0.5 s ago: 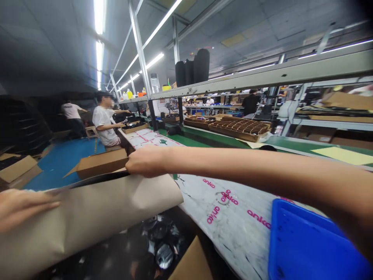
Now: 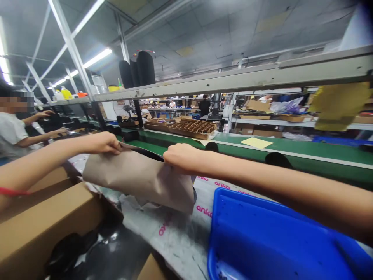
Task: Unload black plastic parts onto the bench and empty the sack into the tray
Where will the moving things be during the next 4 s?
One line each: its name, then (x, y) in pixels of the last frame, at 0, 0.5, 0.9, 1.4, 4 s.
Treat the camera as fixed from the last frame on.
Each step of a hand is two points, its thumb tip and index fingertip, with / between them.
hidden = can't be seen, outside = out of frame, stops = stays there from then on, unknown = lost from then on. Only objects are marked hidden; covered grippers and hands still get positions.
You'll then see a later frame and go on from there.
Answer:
brown paper liner sheet: (140, 177) (153, 159) (152, 154) (156, 152) hidden
batch of round black plastic parts: hidden (196, 189) (192, 192) hidden (182, 191)
left hand: (122, 148)/(114, 153) (144, 127)/(141, 126) (146, 118)/(144, 119) (160, 116)/(160, 116) unknown

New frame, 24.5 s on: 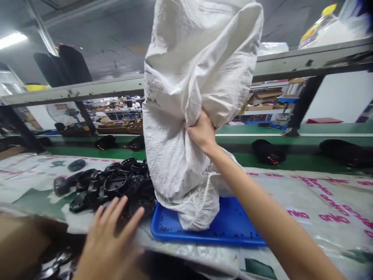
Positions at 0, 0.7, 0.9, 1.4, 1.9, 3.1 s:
white woven sack: (195, 113) (197, 117) (196, 116) (196, 118) (196, 118) (203, 109)
single black plastic part: hidden (134, 195) (133, 194) (120, 185) (97, 167) hidden
left hand: (143, 238)/(143, 212) (130, 205)/(130, 200) (129, 203)/(129, 199) (113, 195)/(109, 185) (95, 177)/(90, 170) (159, 153)/(163, 165)
right hand: (185, 122)/(189, 113) (186, 123)/(191, 121) (184, 123)/(190, 121) (184, 122)/(189, 120) (184, 122)/(190, 121) (210, 70)/(214, 62)

